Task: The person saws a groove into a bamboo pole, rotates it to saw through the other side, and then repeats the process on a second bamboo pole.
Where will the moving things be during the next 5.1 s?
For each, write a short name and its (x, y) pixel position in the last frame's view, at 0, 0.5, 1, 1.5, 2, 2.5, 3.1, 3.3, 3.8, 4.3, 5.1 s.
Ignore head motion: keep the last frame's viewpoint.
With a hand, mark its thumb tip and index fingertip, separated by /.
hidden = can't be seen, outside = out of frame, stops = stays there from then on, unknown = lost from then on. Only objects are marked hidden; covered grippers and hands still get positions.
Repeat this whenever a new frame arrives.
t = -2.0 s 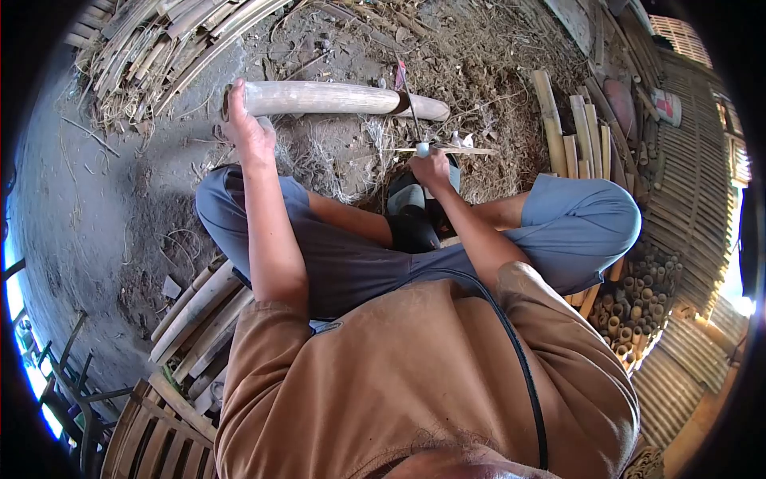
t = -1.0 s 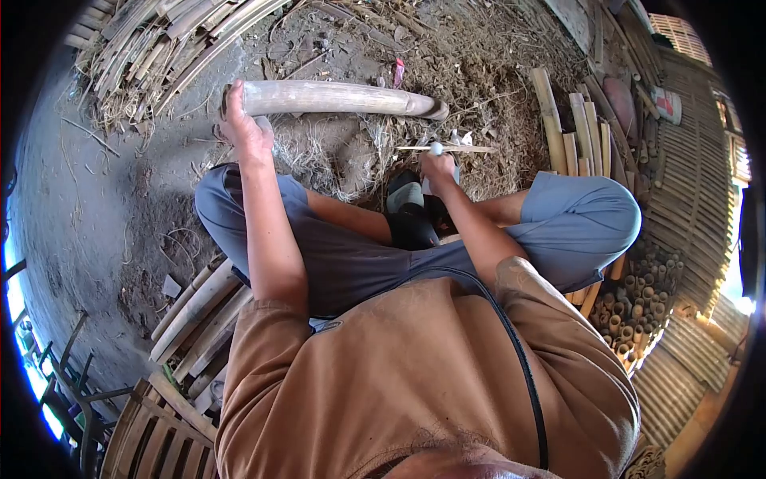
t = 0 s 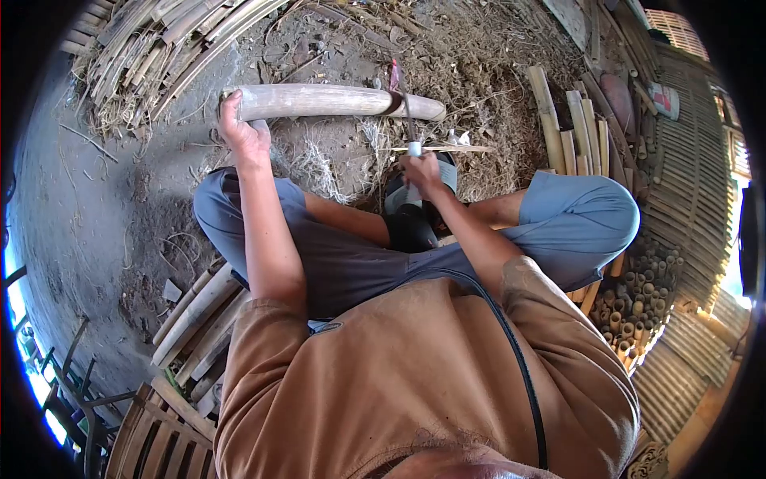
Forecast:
long knife with a pale handle: (410, 125) (412, 128) (390, 131) (378, 131) (382, 130) (386, 129) (427, 127) (397, 124) (395, 126) (387, 125) (418, 123)
right hand: (402, 158)/(405, 163) (405, 159)/(405, 163) (394, 163)/(399, 166) (387, 167)/(395, 164) (391, 163)/(396, 163) (393, 164)/(397, 162) (420, 156)/(424, 162) (399, 158)/(403, 161) (397, 160)/(403, 159) (392, 163)/(397, 162) (409, 159)/(413, 163)

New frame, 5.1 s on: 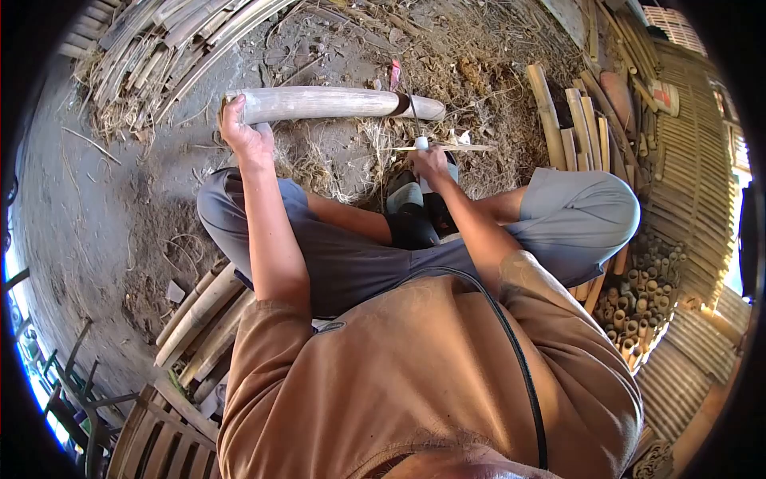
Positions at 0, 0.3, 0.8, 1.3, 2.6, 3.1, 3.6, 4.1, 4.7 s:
thick bamboo pole: (341, 102) (343, 103) (344, 101) (343, 103) (314, 122) (295, 132) (166, 129) (223, 78) (287, 30)
long knife with a pale handle: (418, 122) (394, 124) (398, 122) (411, 123) (394, 113) (431, 96) (561, 87) (552, 136) (556, 114)
left hand: (236, 101)/(237, 95) (235, 102)/(239, 97) (236, 100)/(240, 93) (236, 104)/(241, 91) (243, 128)/(236, 102) (223, 139)/(205, 117) (86, 166)/(83, 156) (100, 69)/(99, 64) outside
right hand: (410, 159)/(414, 162) (397, 157)/(403, 156) (404, 157)/(403, 156) (411, 153)/(415, 155) (402, 146)/(405, 150) (451, 116)/(450, 122) (596, 102)/(594, 81) (587, 132)/(578, 124) (574, 129)/(575, 117)

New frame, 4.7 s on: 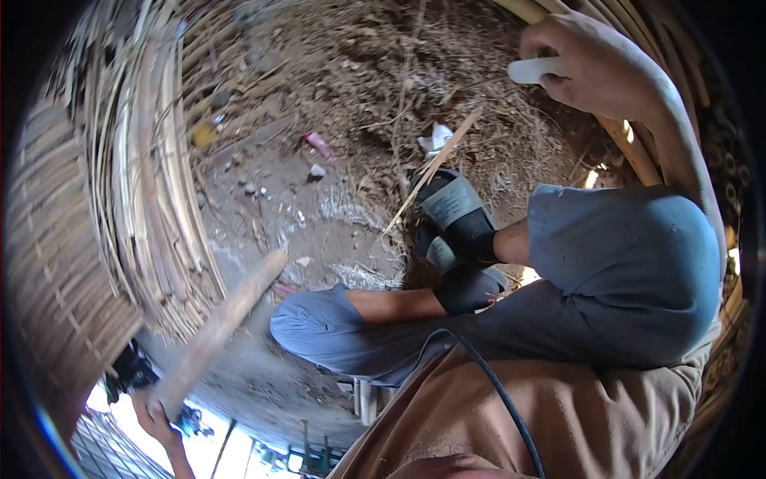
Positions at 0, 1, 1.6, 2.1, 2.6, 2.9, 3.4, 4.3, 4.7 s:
thick bamboo pole: (223, 326) (241, 391) (257, 451) outside (519, 458) (470, 406) (460, 302) (474, 257) (468, 249)
long knife with a pale handle: (500, 77) (552, 179) (600, 232) (620, 259) (618, 263) (667, 294) (551, 285) (447, 293) (472, 264)
left hand: (151, 405)/(151, 394) (208, 446)/(205, 445) outside outside outside (364, 461)/(323, 454) (286, 386)/(283, 360) (335, 311)/(331, 293) (327, 297)/(325, 279)
right hand: (551, 74)/(536, 46) (592, 208)/(591, 189) (628, 268)/(635, 250) (630, 274)/(635, 260) (617, 275)/(625, 261) (649, 312)/(661, 301) (516, 330)/(522, 311) (472, 320)/(485, 306) (476, 294)/(491, 282)

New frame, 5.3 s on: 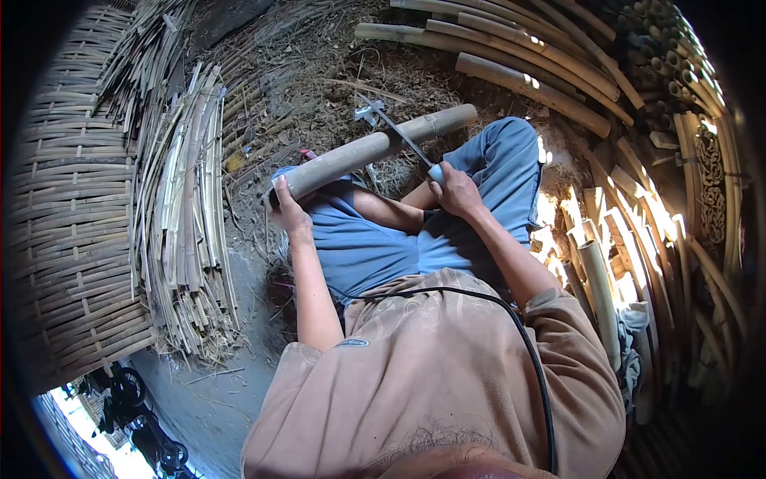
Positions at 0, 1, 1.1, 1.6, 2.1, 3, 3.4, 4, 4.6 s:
thick bamboo pole: (371, 148) (370, 154) (369, 153) (357, 142) (361, 143) (365, 144) (364, 149) (371, 153) (374, 147)
long knife with a pale handle: (409, 144) (418, 135) (417, 129) (410, 120) (409, 132) (407, 136) (393, 141) (426, 122) (420, 135)
left hand: (282, 177)/(287, 178) (270, 203)/(276, 201) (271, 203)/(276, 202) (265, 192)/(270, 190) (274, 199)/(276, 196) (281, 208)/(278, 199) (286, 213)/(280, 201) (301, 223)/(289, 206) (289, 205)/(286, 206)
right hand: (434, 180)/(446, 171) (424, 160)/(437, 163) (426, 157)/(437, 162) (421, 143)/(434, 148) (421, 161)/(434, 163) (423, 165)/(436, 162) (412, 169)/(427, 165) (438, 149)/(452, 148) (430, 161)/(445, 163)

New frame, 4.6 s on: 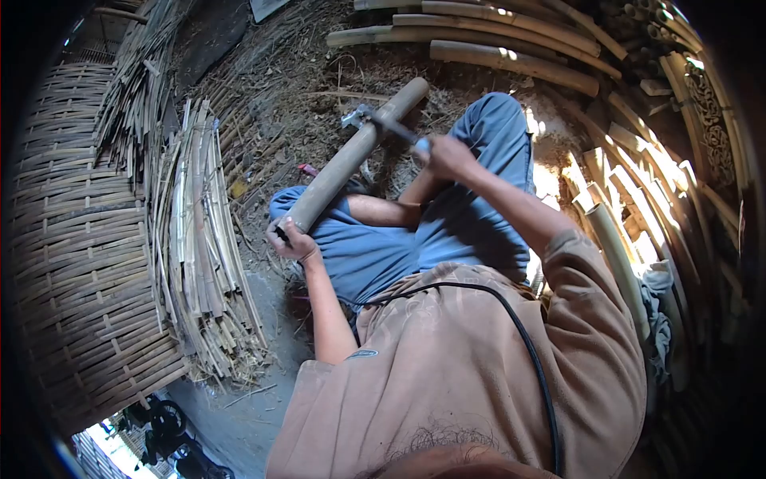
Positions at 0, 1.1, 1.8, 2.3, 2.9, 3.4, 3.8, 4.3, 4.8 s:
thick bamboo pole: (357, 150) (352, 157) (352, 157) (351, 161) (353, 152) (350, 154) (350, 155) (342, 153) (341, 158)
long knife with a pale handle: (400, 129) (402, 120) (373, 157) (423, 103) (382, 144) (369, 158) (370, 149) (370, 138) (404, 118)
left hand: (285, 219)/(283, 220) (290, 230)/(284, 226) (293, 231)/(287, 227) (295, 233)/(287, 228) (284, 227)/(285, 225) (283, 226)/(284, 224) (286, 227)/(286, 224) (270, 222)/(276, 219) (280, 224)/(282, 224)
right hand: (414, 153)/(431, 151) (419, 140)/(432, 134) (416, 169)/(423, 162) (435, 129)/(446, 126) (416, 162)/(420, 153) (414, 169)/(415, 159) (419, 159)/(419, 154) (409, 164)/(410, 156) (424, 146)/(431, 138)

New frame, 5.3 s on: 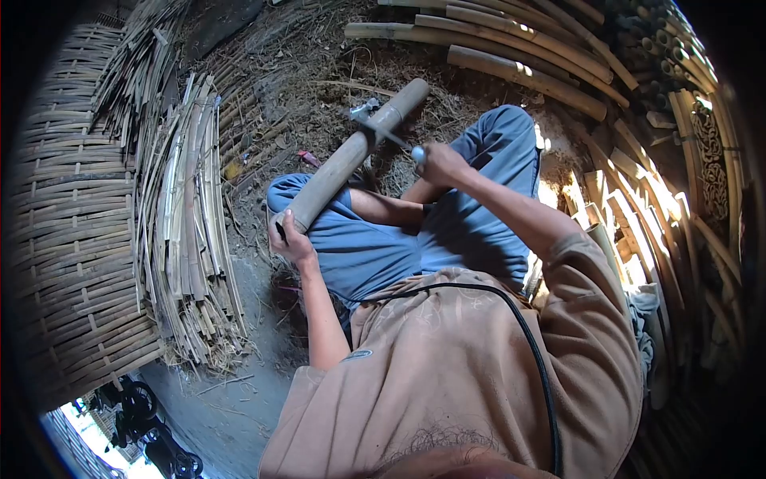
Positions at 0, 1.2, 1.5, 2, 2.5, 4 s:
long knife with a pale handle: (393, 138) (396, 120) (389, 109) (393, 105) (387, 115) (391, 105)
right hand: (422, 165)/(425, 157) (421, 147)/(424, 142) (415, 137)/(418, 132) (414, 129)/(417, 125) (413, 135)/(414, 132) (419, 134)/(421, 129)

